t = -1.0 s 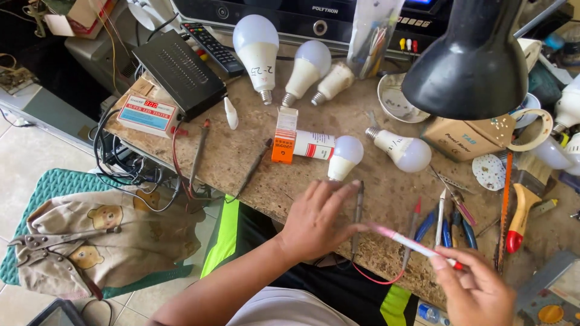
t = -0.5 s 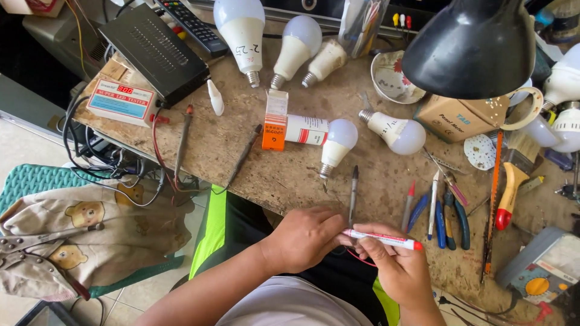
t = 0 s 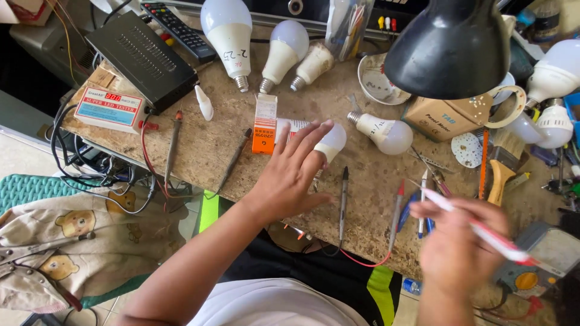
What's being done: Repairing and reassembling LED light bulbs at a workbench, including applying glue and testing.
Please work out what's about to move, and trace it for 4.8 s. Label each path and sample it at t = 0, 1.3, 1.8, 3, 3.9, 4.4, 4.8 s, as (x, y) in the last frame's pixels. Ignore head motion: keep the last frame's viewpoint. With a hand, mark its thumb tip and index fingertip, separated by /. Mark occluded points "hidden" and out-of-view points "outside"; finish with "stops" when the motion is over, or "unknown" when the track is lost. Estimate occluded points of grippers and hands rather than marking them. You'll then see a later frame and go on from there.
red and white marker pen: (478, 228) (365, 200) (370, 200) (419, 152) (425, 174) (423, 179) (422, 180)
small white LED bulb: (330, 143) (333, 153) (335, 153) (325, 96) (318, 95) stops
left hand: (334, 200)/(320, 167) (335, 197)/(324, 156) (335, 196)/(323, 156) (325, 138)/(319, 94) (372, 160)/(356, 143) (380, 174)/(381, 133) (378, 176)/(378, 133)
right hand: (470, 220)/(469, 209) (342, 183)/(347, 180) (346, 183)/(351, 180) (386, 152)/(417, 130) (412, 155)/(413, 143) (400, 166)/(404, 165) (396, 165)/(401, 165)

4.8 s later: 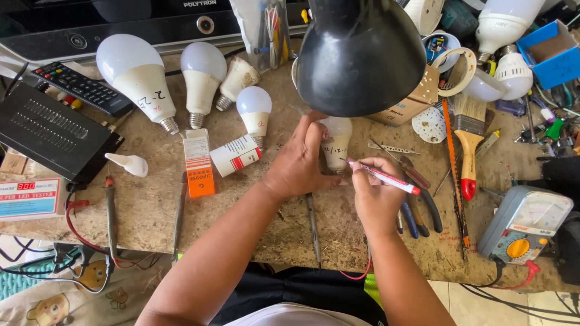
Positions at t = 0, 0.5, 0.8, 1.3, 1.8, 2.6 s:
red and white marker pen: (383, 177) (386, 176) (386, 176) (395, 177) (381, 179) (371, 178)
white LED bulb with handwritten date: (335, 141) (335, 141) (335, 141) (335, 141) (352, 138) (352, 138)
marker cap: (324, 135) (325, 136) (325, 137) (325, 138) (330, 158) hidden
left hand: (340, 182)/(325, 140) (339, 183)/(325, 141) (339, 182)/(324, 140) (340, 185)/(323, 142) (337, 184)/(323, 160) (339, 164)/(334, 158)
right hand: (354, 167)/(359, 165) (356, 168)/(361, 167) (358, 170)/(362, 170) (364, 162)/(369, 160) (352, 171)/(356, 164) (340, 174)/(342, 166)

